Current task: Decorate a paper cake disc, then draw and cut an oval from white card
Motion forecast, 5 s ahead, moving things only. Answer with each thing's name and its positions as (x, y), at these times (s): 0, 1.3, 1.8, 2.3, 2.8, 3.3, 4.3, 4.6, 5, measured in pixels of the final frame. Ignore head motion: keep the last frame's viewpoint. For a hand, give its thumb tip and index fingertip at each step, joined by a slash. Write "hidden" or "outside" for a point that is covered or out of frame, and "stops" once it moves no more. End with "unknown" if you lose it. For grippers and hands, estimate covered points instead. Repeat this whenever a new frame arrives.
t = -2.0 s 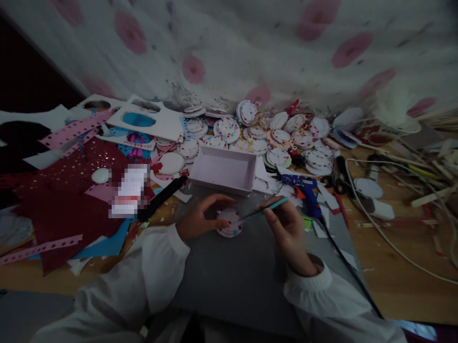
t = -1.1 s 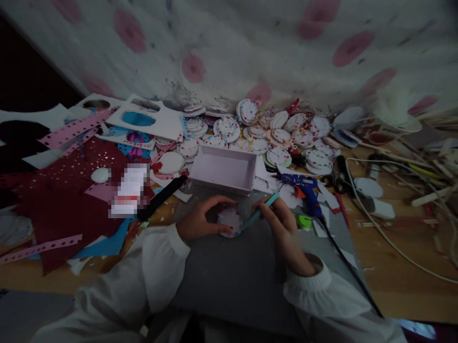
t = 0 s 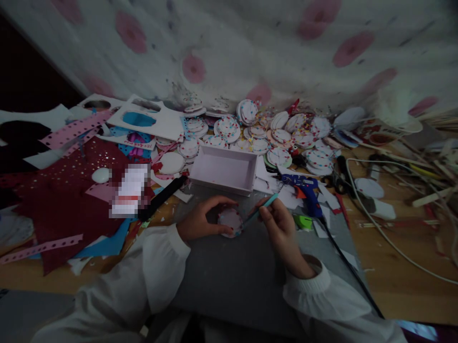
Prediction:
teal tweezers: (261, 209) (261, 211) (270, 203) (266, 211) (261, 212) (264, 212) (267, 217) (268, 228) (266, 232)
left hand: (234, 234)/(236, 204) (233, 235)/(235, 204) (232, 232)/(234, 203) (232, 234)/(233, 202) (232, 234)/(233, 203) (231, 230)/(232, 201) (231, 229)/(232, 201) (230, 225)/(231, 200) (230, 222)/(230, 200)
right hand: (261, 207)/(259, 210) (259, 212)/(257, 213) (270, 205)/(268, 202) (258, 216)/(263, 212) (253, 215)/(259, 214) (259, 215)/(263, 213) (258, 218)/(265, 218) (262, 225)/(262, 232) (260, 231)/(258, 234)

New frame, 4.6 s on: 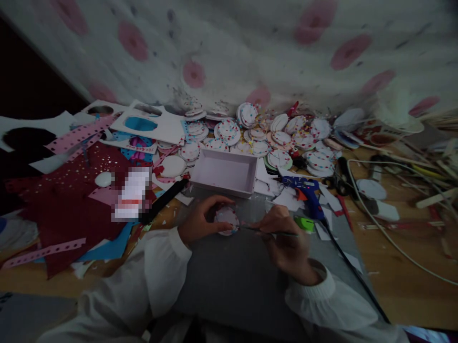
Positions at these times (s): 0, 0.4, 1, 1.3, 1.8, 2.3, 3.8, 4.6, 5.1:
teal tweezers: (269, 231) (268, 235) (269, 241) (269, 241) (271, 245) (274, 243) (266, 228) (265, 227) (274, 222)
left hand: (231, 228)/(232, 203) (231, 225)/(231, 202) (231, 224)/(229, 208) (230, 221)/(228, 206) (227, 218)/(223, 208) (228, 226)/(217, 209) (230, 223)/(229, 222) (228, 221)/(225, 221) (229, 225)/(233, 216)
right hand: (263, 228)/(263, 235) (261, 234)/(260, 236) (262, 238)/(258, 240) (263, 237)/(258, 241) (254, 238)/(252, 236) (257, 231)/(257, 232) (251, 221)/(256, 216) (252, 222)/(255, 216) (258, 214)/(263, 212)

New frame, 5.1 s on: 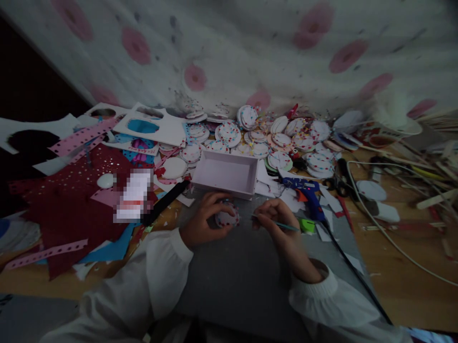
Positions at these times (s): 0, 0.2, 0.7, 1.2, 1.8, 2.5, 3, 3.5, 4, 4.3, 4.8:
teal tweezers: (275, 223) (271, 224) (268, 222) (270, 223) (271, 224) (271, 224) (271, 224) (273, 224) (262, 228) (256, 233) (251, 234)
left hand: (230, 226)/(234, 217) (233, 226)/(234, 216) (233, 222)/(232, 221) (231, 226)/(226, 217) (233, 227)/(234, 216) (233, 225)/(233, 221) (234, 225)/(232, 222) (234, 225)/(229, 222) (233, 224)/(229, 222) (235, 227)/(230, 224) (233, 227)/(230, 227)
right hand: (259, 215)/(263, 213) (256, 216)/(261, 214) (254, 215)/(258, 215) (256, 214)/(259, 215) (256, 216)/(260, 215) (255, 217)/(259, 215) (255, 216)/(259, 214) (258, 215)/(261, 215) (247, 218)/(244, 222) (237, 226)/(237, 226) (235, 227)/(237, 229)

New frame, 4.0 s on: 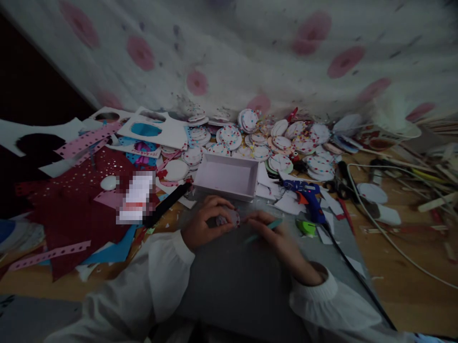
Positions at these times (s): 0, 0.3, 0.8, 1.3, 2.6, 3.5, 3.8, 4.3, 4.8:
teal tweezers: (263, 231) (257, 235) (253, 236) (253, 236) (285, 214) (266, 228) (262, 224) (257, 228) (272, 225)
left hand: (235, 226)/(230, 225) (237, 229)/(231, 227) (234, 229)/(231, 230) (235, 230)/(232, 229) (219, 208)/(221, 189) (228, 233)/(226, 230) (228, 233)/(226, 232) (228, 233)/(226, 232) (232, 228)/(235, 223)
right hand: (248, 221)/(245, 224) (239, 228)/(238, 228) (236, 229)/(238, 232) (237, 229)/(239, 230) (284, 201)/(280, 210) (253, 226)/(254, 224) (250, 225)/(249, 223) (247, 228)/(244, 230) (255, 223)/(255, 223)

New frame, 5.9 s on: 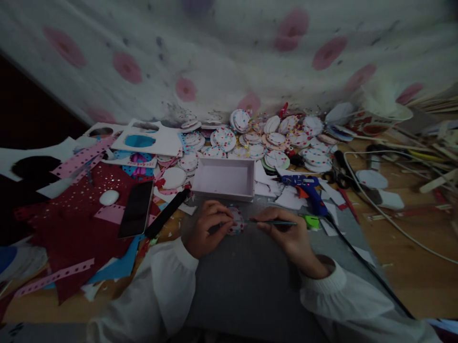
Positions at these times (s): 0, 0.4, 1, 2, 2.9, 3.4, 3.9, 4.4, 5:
teal tweezers: (273, 222) (273, 236) (265, 236) (259, 241) (263, 221) (260, 221) (262, 220) (264, 223) (270, 220)
right hand: (255, 223)/(258, 223) (266, 234)/(256, 242) (263, 243)/(253, 244) (262, 250)/(249, 248) (252, 223)/(254, 224) (251, 221)/(256, 227) (254, 219)/(258, 220) (251, 227)/(254, 224) (255, 222)/(257, 218)

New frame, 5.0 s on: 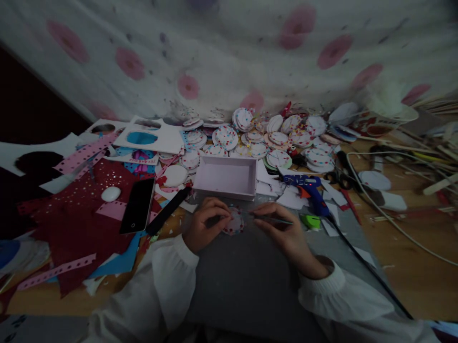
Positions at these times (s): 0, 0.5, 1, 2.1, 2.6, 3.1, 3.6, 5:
teal tweezers: (271, 219) (267, 222) (272, 223) (267, 224) (269, 224) (273, 222) (253, 239) (226, 241)
blue hot glue gun: (309, 187) (309, 187) (309, 187) (309, 187) (309, 187) (309, 187) (309, 187) (336, 180)
left hand: (230, 219)/(231, 219) (233, 222)/(233, 224) (236, 235)/(236, 229) (235, 230)/(232, 230) (237, 230)/(233, 230) (235, 231)/(235, 227) (252, 235)/(250, 253) (228, 227)/(219, 234)
right hand: (256, 220)/(258, 217) (254, 222)/(259, 222) (257, 223)/(264, 224) (252, 225)/(259, 227) (254, 223)/(261, 226) (258, 220)/(265, 224) (268, 253)/(257, 251) (318, 193)/(342, 186)

